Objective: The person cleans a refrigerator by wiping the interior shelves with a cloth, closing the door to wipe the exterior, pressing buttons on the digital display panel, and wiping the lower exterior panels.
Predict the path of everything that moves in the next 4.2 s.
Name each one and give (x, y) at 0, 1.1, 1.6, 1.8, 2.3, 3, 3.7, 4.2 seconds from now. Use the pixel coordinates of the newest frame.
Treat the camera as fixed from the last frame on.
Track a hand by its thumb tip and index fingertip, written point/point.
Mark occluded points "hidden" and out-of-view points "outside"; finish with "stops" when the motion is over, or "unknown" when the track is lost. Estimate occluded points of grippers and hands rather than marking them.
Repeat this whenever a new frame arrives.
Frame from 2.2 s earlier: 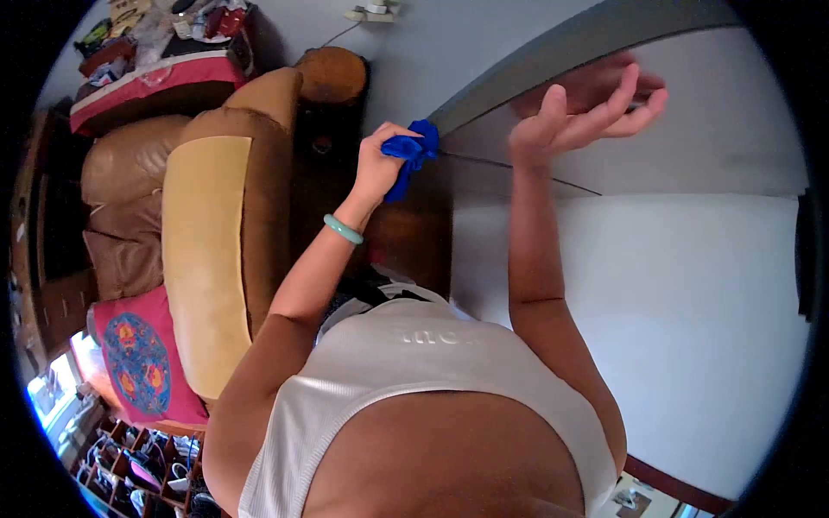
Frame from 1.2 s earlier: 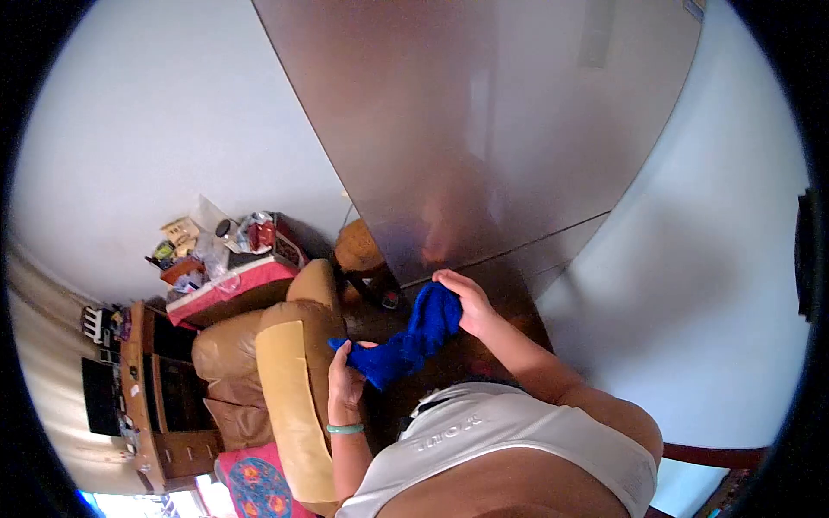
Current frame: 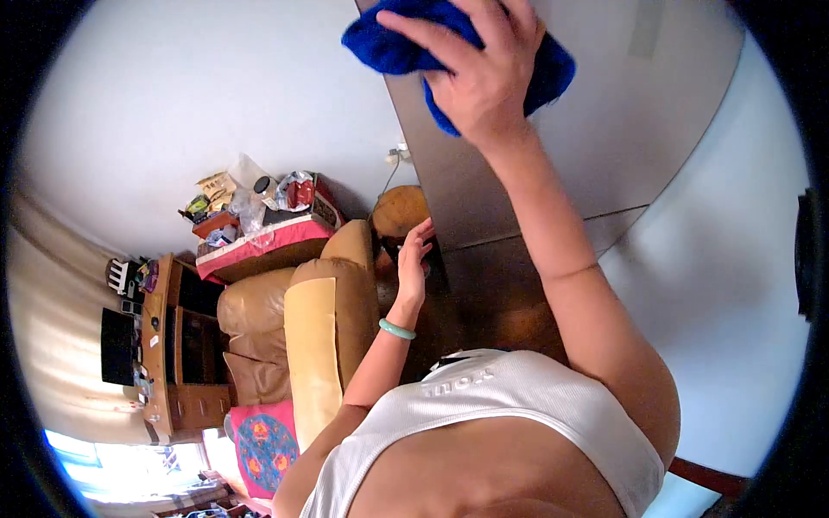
blue cleaning cloth: (453, 54) (457, 136) (460, 208) (466, 216) (552, 224) (613, 219) (562, 235) (591, 218)
left hand: (416, 234)/(429, 220) (405, 228)/(429, 219) (410, 226)/(426, 218) (424, 240)/(426, 223) (438, 241)/(430, 225) stops
right hand: (426, 69)/(395, 49) (440, 153)/(430, 140) (453, 234)/(453, 229) (449, 239)/(453, 230) (534, 227)/(545, 224) (621, 210)/(632, 220) (564, 226)/(584, 224) (598, 211)/(615, 214)

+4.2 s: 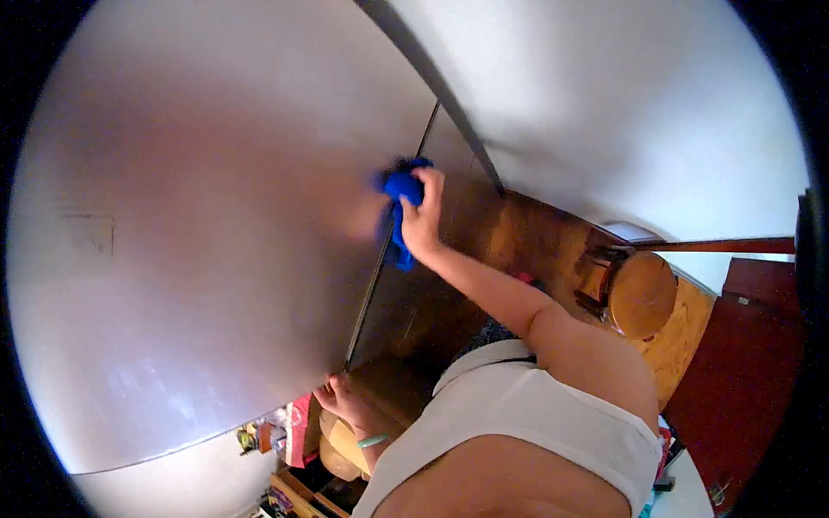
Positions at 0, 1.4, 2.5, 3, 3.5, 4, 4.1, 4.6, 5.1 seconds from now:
blue cleaning cloth: (404, 202) (291, 99) hidden hidden hidden (306, 146) (331, 140) hidden hidden
right hand: (403, 183)/(419, 164) (296, 98)/(278, 76) unknown

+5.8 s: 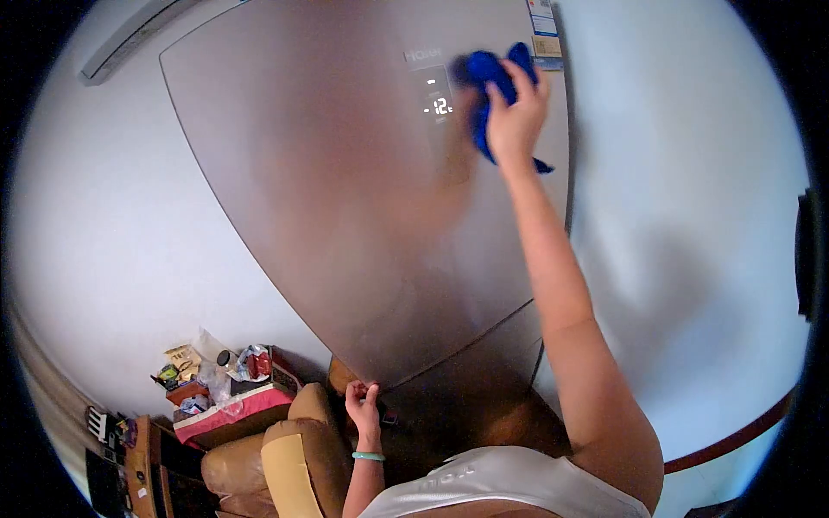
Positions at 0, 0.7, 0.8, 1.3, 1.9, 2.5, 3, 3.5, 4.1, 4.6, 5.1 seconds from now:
blue cleaning cloth: (497, 93) (498, 232) (526, 223) (511, 219) (459, 269) (436, 326) (428, 313) (529, 269) (494, 289) (413, 348) (434, 287)
right hand: (487, 89)/(497, 65) (501, 227)/(509, 203) (517, 219)/(532, 197) (516, 211)/(525, 188) (460, 275)/(449, 261) (423, 339)/(405, 337) (413, 326)/(412, 310) (517, 273)/(532, 257) (493, 295)/(492, 282) (402, 362)/(381, 364) (423, 300)/(423, 281)

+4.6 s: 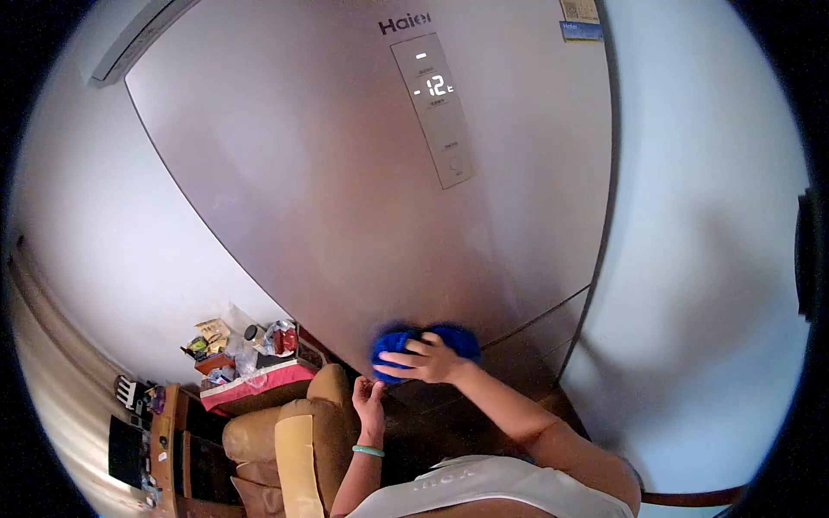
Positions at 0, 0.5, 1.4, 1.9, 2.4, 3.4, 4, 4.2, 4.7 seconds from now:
blue cleaning cloth: (420, 350) (441, 291) (413, 354) (536, 250) (507, 289) (564, 263) stops
left hand: (381, 382)/(375, 383) (381, 382)/(375, 380) (382, 381)/(376, 380) (382, 381)/(375, 380) (357, 370)/(338, 361) (479, 161)/(447, 107) (481, 171)/(448, 115) (481, 169)/(446, 115) (476, 158)/(441, 105)
right hand: (407, 363)/(384, 364) (429, 303)/(427, 286) (402, 369)/(382, 369) (529, 252)/(556, 227) (503, 298)/(501, 283) (557, 263)/(579, 243) stops

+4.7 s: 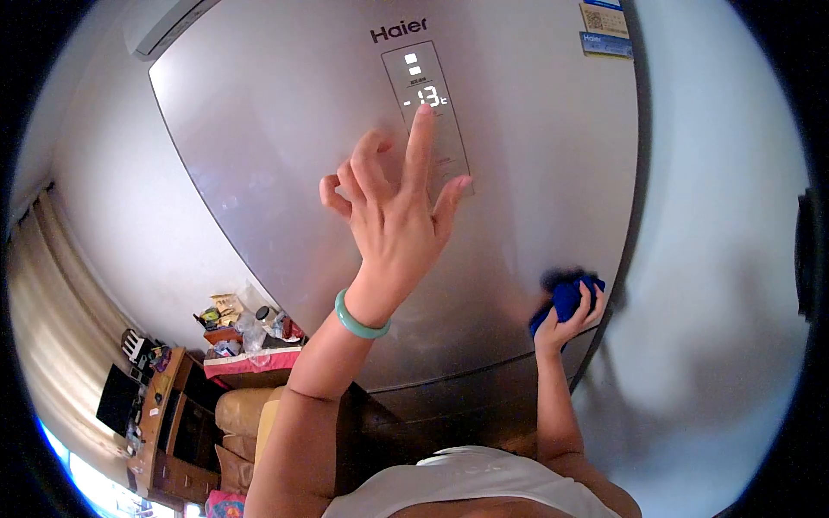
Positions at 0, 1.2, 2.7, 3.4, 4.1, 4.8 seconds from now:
left hand: (464, 178)/(427, 120) (456, 176)/(418, 123) (443, 134)/(401, 82) (445, 136)/(405, 82) (448, 143)/(408, 89) (443, 138)/(401, 87)

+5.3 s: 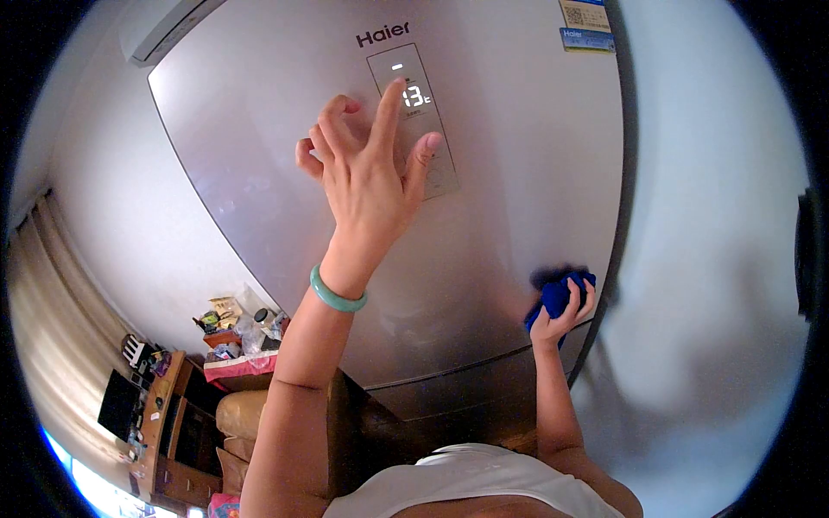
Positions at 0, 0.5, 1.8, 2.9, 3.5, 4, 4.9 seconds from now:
left hand: (435, 138)/(398, 91) (432, 137)/(397, 88) (439, 152)/(403, 101) (438, 177)/(407, 121) (440, 174)/(407, 122) (433, 149)/(398, 98) (425, 136)/(391, 86)

